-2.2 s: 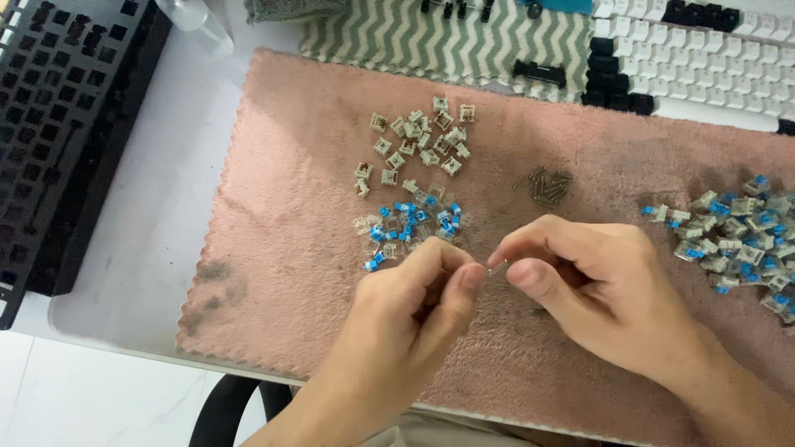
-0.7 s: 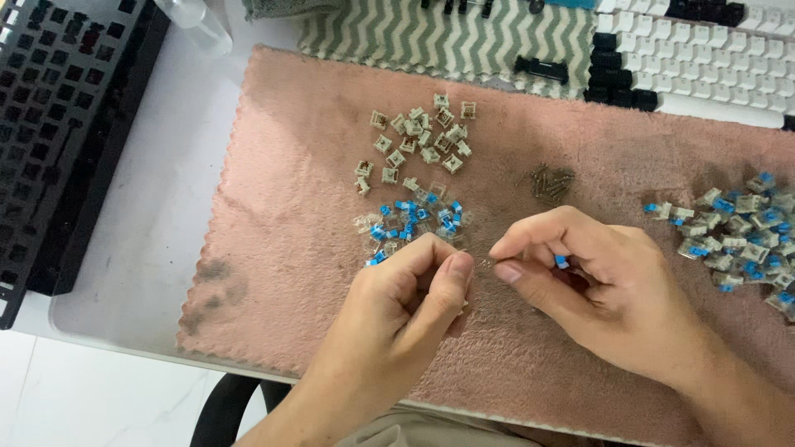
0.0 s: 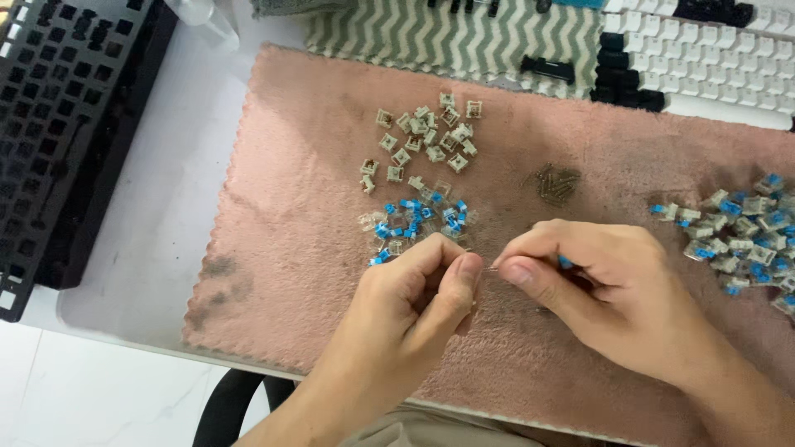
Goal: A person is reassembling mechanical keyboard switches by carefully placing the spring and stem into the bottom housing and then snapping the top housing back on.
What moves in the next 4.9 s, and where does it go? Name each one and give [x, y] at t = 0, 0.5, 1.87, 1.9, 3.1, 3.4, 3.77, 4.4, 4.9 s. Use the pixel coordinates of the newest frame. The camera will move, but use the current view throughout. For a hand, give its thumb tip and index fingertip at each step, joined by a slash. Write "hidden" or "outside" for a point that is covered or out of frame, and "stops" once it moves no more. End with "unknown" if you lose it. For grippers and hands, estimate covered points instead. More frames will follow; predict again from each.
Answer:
beige switch bottom housing: hidden [462, 298] [482, 281] [483, 283] [482, 285] [429, 285] [396, 263] stops
small metal spring: [488, 268] hidden [513, 283] [514, 284] hidden hidden hidden hidden hidden
blue switch stem: [565, 262] [583, 239] hidden hidden [572, 208] [537, 228] [517, 238] [481, 257] [499, 230]
left hand: [475, 264]/[461, 307] [464, 255]/[462, 295] [496, 315]/[484, 266] [500, 321]/[485, 269] [472, 307]/[482, 275] [421, 301]/[428, 275] [391, 276]/[395, 253] stops
right hand: [511, 267]/[501, 274] [520, 244]/[513, 231] [529, 286]/[536, 261] [532, 287]/[536, 261] [556, 219]/[563, 181] [515, 246]/[533, 214] [482, 264]/[455, 242] [488, 268]/[491, 259] [505, 235]/[499, 212]

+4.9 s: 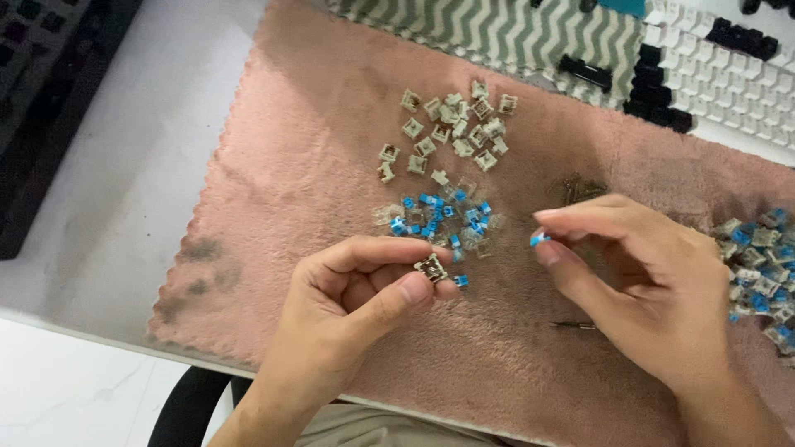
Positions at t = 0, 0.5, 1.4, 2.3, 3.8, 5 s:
beige switch bottom housing: [431, 268] [431, 267] [434, 266] [433, 266] [450, 282] [455, 296]
blue switch stem: [539, 240] [506, 248] hidden [479, 258] [515, 285] [519, 296]
clear switch top housing: hidden hidden hidden [479, 259] [514, 286] [521, 296]
left hand: [422, 287]/[426, 256] [423, 286]/[425, 255] [426, 285]/[431, 254] [426, 288]/[434, 257] [443, 303]/[449, 271] [453, 327]/[453, 283]
right hand: [543, 245]/[541, 220] [520, 253]/[504, 239] [511, 269]/[494, 254] [503, 279]/[492, 246] [524, 311]/[508, 282] [527, 318]/[519, 284]

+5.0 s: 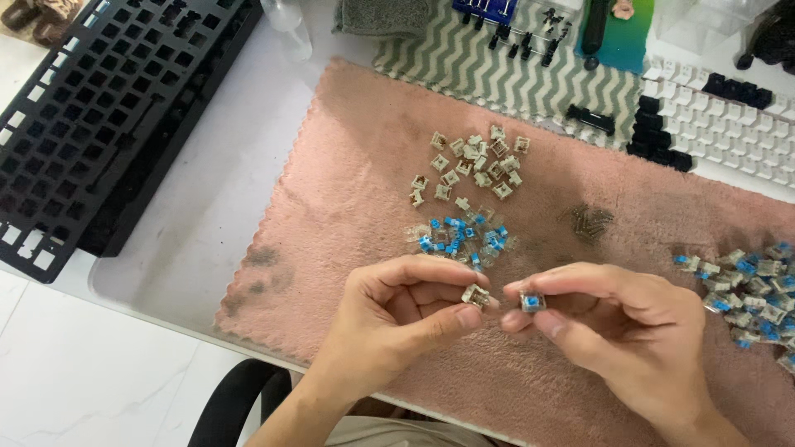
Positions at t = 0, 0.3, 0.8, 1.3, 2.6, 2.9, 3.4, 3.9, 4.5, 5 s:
beige switch bottom housing: [476, 296] [476, 297] [482, 305] [487, 310] [494, 315] [498, 319] [504, 314] stops
blue switch stem: [532, 302] [529, 297] [517, 309] [514, 316] [514, 321] [518, 318] [523, 315] stops
clear switch top housing: [533, 302] [528, 297] [517, 309] [516, 316] [510, 321] [509, 321] [516, 314] stops
left hand: [473, 321]/[474, 285] [473, 321]/[471, 287] [483, 332]/[481, 297] [488, 337]/[486, 303] [496, 340]/[490, 305] [495, 337]/[492, 308] [492, 328]/[496, 308] [490, 326]/[492, 294] [489, 321]/[487, 287] [491, 323]/[491, 283]
right hand: [538, 321]/[531, 291] [540, 311]/[521, 282] [518, 334]/[507, 291] [510, 336]/[509, 308] [517, 336]/[504, 306] [518, 336]/[513, 319] [516, 338]/[533, 313] [519, 338]/[531, 313] [525, 327]/[527, 307] [522, 329]/[527, 310]

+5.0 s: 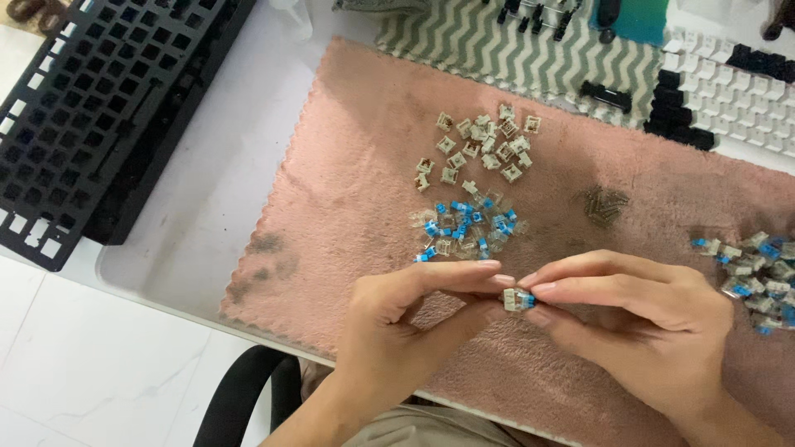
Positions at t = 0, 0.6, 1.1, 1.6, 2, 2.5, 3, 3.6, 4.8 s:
beige switch bottom housing: [512, 299] [514, 302] [513, 300] [514, 303] [509, 305] [508, 308] [504, 319] [502, 314] [505, 320]
blue switch stem: [529, 300] [528, 302] [526, 300] [527, 303] [524, 305] [521, 309] [522, 313] [523, 318] hidden
clear switch top housing: [522, 299] [523, 302] [522, 300] [523, 303] [519, 305] [516, 308] [513, 319] stops
left hand: [496, 310]/[496, 269] [496, 308]/[499, 267] [496, 307]/[498, 265] [502, 317]/[499, 266] [499, 319]/[491, 262] [502, 323]/[496, 281] [489, 321]/[492, 292] [501, 319]/[494, 265] [491, 333]/[495, 299]
right hand: [529, 316]/[535, 297] [538, 316]/[536, 304] [539, 317]/[534, 303] [537, 315]/[537, 300] [540, 319]/[532, 304] [539, 320]/[526, 300] [530, 328]/[518, 312] [551, 315]/[520, 311] [535, 326]/[516, 312]

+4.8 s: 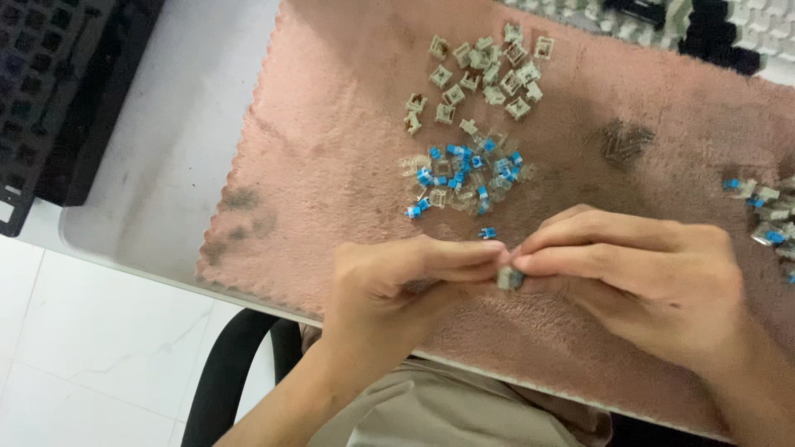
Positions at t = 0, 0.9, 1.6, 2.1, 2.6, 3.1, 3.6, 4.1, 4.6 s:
beige switch bottom housing: [506, 278] [512, 289] [508, 286] [515, 263] [515, 274] [521, 279] [510, 275] [497, 256] [515, 271]
blue switch stem: hidden [519, 281] hidden hidden hidden hidden hidden [500, 253] hidden
clear switch top housing: [514, 278] [518, 285] hidden hidden hidden hidden hidden [494, 250] hidden
left hand: [490, 292]/[494, 255] [497, 296]/[502, 275] [491, 300]/[503, 272] [516, 293]/[499, 239] [501, 285]/[516, 260] [512, 296]/[518, 273] [512, 289]/[507, 272] [491, 272]/[494, 254] [525, 289]/[531, 269]
right hand: [540, 284]/[519, 269] [524, 290]/[518, 304] [520, 291]/[507, 303] [529, 275]/[524, 257] [529, 293]/[525, 268] [532, 301]/[535, 282] [546, 299]/[524, 283] [545, 263]/[531, 238] [551, 290]/[554, 265]

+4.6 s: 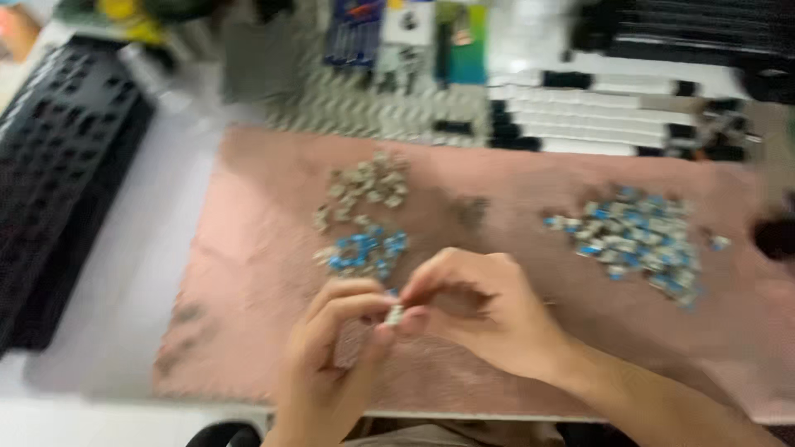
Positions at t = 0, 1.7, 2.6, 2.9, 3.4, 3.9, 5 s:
beige switch bottom housing: [394, 315] [591, 170] stops
blue switch stem: hidden hidden hidden hidden hidden [455, 263] [439, 257]
left hand: [387, 323]/[392, 309] [430, 427]/[434, 441] [408, 246]/[397, 246] [428, 242]/[416, 246] [470, 269]/[477, 260] [451, 269]/[459, 253] [443, 271]/[438, 255]
right hand: [404, 319]/[406, 303] [484, 251]/[452, 233] [470, 263]/[470, 253] [477, 254]/[473, 246] [481, 262]/[468, 248] [482, 255]/[466, 250] [479, 273]/[463, 248]

